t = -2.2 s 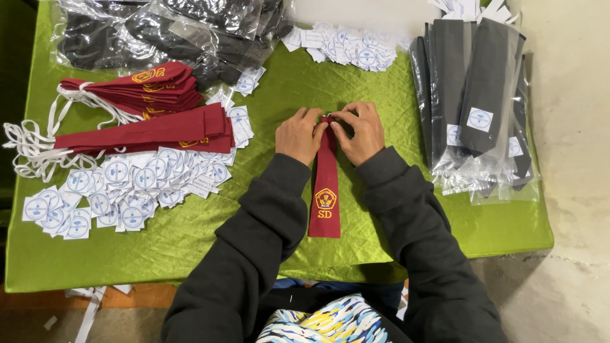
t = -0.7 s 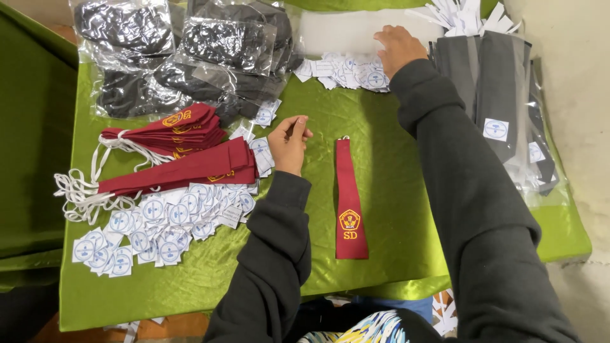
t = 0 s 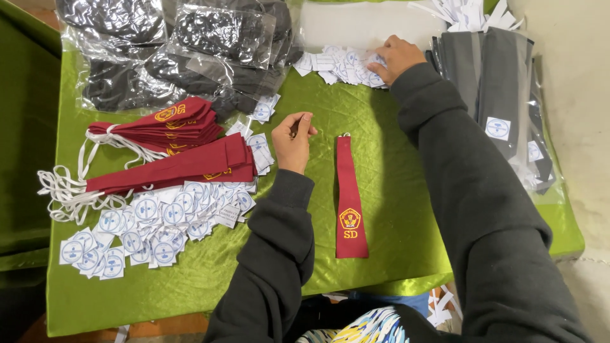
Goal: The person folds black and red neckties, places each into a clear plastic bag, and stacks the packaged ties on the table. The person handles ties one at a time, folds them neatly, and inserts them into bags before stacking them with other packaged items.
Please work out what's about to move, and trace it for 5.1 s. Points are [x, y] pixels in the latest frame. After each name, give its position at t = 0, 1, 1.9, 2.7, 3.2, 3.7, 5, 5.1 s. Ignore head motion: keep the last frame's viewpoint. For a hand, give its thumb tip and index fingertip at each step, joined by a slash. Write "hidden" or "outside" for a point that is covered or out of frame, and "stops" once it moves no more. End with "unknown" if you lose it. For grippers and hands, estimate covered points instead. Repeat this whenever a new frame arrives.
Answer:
clear plastic bag: hidden [340, 89] [319, 97] [317, 103] stops
black necktie in plastic bag: [462, 81] [462, 81] [462, 81] [462, 81] [424, 106] [406, 108] [484, 109] [489, 109]
left hand: [307, 116]/[313, 116] [326, 122]/[323, 101] [313, 119]/[297, 100] [309, 119]/[293, 101] [311, 120]/[296, 101] [312, 121]/[298, 102] [312, 122]/[303, 104] [312, 124]/[304, 104]
right hand: [368, 64]/[378, 54] [352, 43]/[347, 58] [370, 87]/[372, 65] [358, 147]/[355, 144] [383, 122]/[397, 100] [427, 124]/[412, 100] [463, 155]/[485, 127] [478, 154]/[492, 127]

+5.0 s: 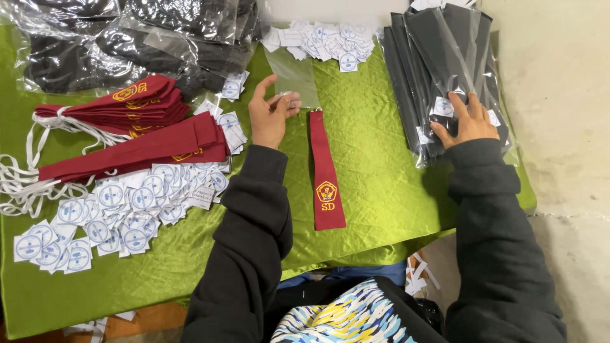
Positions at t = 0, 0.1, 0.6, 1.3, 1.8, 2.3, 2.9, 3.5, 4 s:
clear plastic bag: [292, 76] [292, 77] [292, 76] [295, 76] [296, 73] [300, 75] [298, 80] [301, 84] [300, 87]
left hand: [287, 97]/[276, 78] [286, 98]/[277, 78] [288, 98]/[278, 77] [296, 100]/[282, 81] [300, 101]/[287, 83] [295, 111]/[292, 88] [313, 127]/[288, 100] [339, 163]/[329, 146] [336, 215]/[333, 199]
right hand: [433, 124]/[451, 96] [446, 123]/[458, 96] [440, 129]/[454, 102] [317, 98]/[318, 92] [321, 98]/[326, 97] [321, 104]/[327, 105] [323, 110]/[327, 111] [324, 117]/[330, 118] [328, 121]/[331, 123]

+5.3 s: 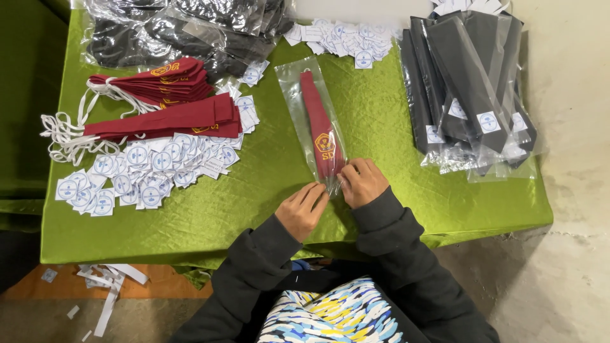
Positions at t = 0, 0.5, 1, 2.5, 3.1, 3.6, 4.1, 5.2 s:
red SD necktie: [319, 126] [320, 94] outside [253, 28] [264, 34] stops
clear plastic bag: [313, 124] [321, 97] [230, 4] [261, 33] [271, 37] stops
red SD necktie: hidden hidden hidden [167, 121] [163, 123] [306, 116] [336, 100] [307, 99]
left hand: [325, 200]/[326, 196] [330, 198]/[323, 188] [325, 195]/[320, 188] [290, 102]/[284, 83] [197, 108]/[193, 108] [336, 134]/[322, 103] [214, 80]/[217, 96] [344, 116]/[340, 110]
right hand: [340, 176]/[345, 177] [369, 103]/[356, 100] [313, 19]/[295, 27] [311, 91]/[303, 88] [354, 110]/[343, 107] [334, 114]/[333, 118] [383, 89]/[384, 84] [352, 97]/[350, 112]

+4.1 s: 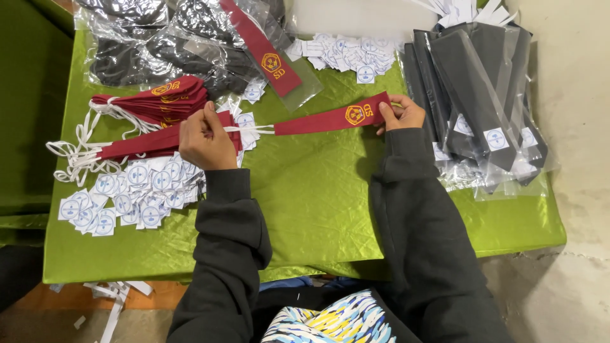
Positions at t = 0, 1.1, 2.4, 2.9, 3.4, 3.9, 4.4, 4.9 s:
red SD necktie: [334, 118] [305, 116] [299, 122] [299, 124] [305, 123] [306, 124] [315, 122] [337, 119]
left hand: [209, 101]/[213, 116] [342, 133]/[338, 126] [327, 127]/[326, 113] [326, 131]/[325, 119] [325, 121]/[332, 116] [325, 124]/[331, 120] [319, 121]/[320, 124] [340, 138]/[339, 107]
right hand: [383, 103]/[385, 98] [351, 112]/[350, 127] [365, 103]/[344, 117] [337, 127]/[335, 114] [326, 140]/[331, 118] [346, 114]/[340, 120] [331, 134]/[336, 141] [342, 119]/[348, 136]

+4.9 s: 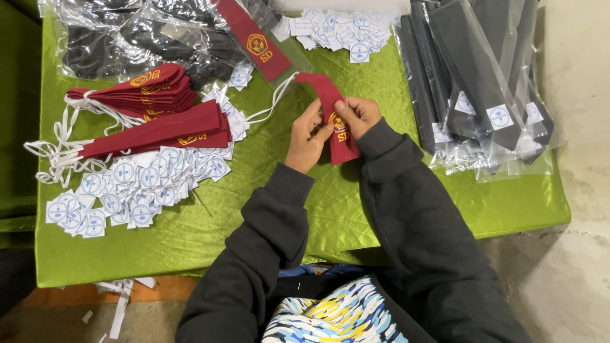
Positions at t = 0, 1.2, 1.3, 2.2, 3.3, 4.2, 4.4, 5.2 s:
red SD necktie: [332, 103] [343, 127] [340, 126] [345, 141] [348, 150] [348, 144] [346, 143] [334, 141]
left hand: [335, 123]/[333, 89] [329, 132]/[337, 100] [329, 124]/[335, 97] [339, 124]/[332, 97] [327, 110]/[333, 122] stops
right hand: [337, 102]/[344, 121] [338, 103]/[335, 104] [345, 100]/[340, 123] [344, 96]/[335, 115] [337, 103]/[333, 110] [340, 101]/[338, 108] [336, 105]/[334, 109] [333, 111]/[331, 111]

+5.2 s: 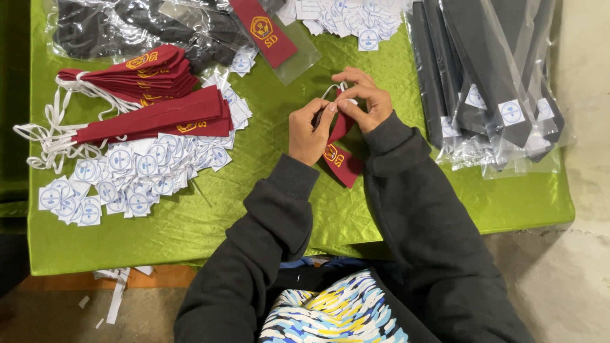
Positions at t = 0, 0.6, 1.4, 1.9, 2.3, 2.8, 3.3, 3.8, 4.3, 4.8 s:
red SD necktie: [337, 133] [337, 133] [341, 134] [337, 140] [337, 140] [340, 139] [346, 139] [338, 135] [327, 119] [332, 101]
left hand: [332, 102]/[337, 114] [332, 101]/[337, 114] [331, 100]/[338, 111] [332, 99]/[338, 111] [333, 101]/[330, 116] [333, 101]/[336, 121] [333, 105]/[337, 117] [327, 101]/[321, 93] [324, 104]/[320, 84] [331, 109]/[325, 80]
right hand: [337, 101]/[335, 101] [343, 92]/[339, 95] [336, 97]/[333, 101] [339, 97]/[335, 94] [333, 105]/[334, 111] [346, 89]/[341, 104] [356, 83]/[347, 78] [353, 86]/[349, 103] [339, 103]/[333, 95] [354, 87]/[353, 73]

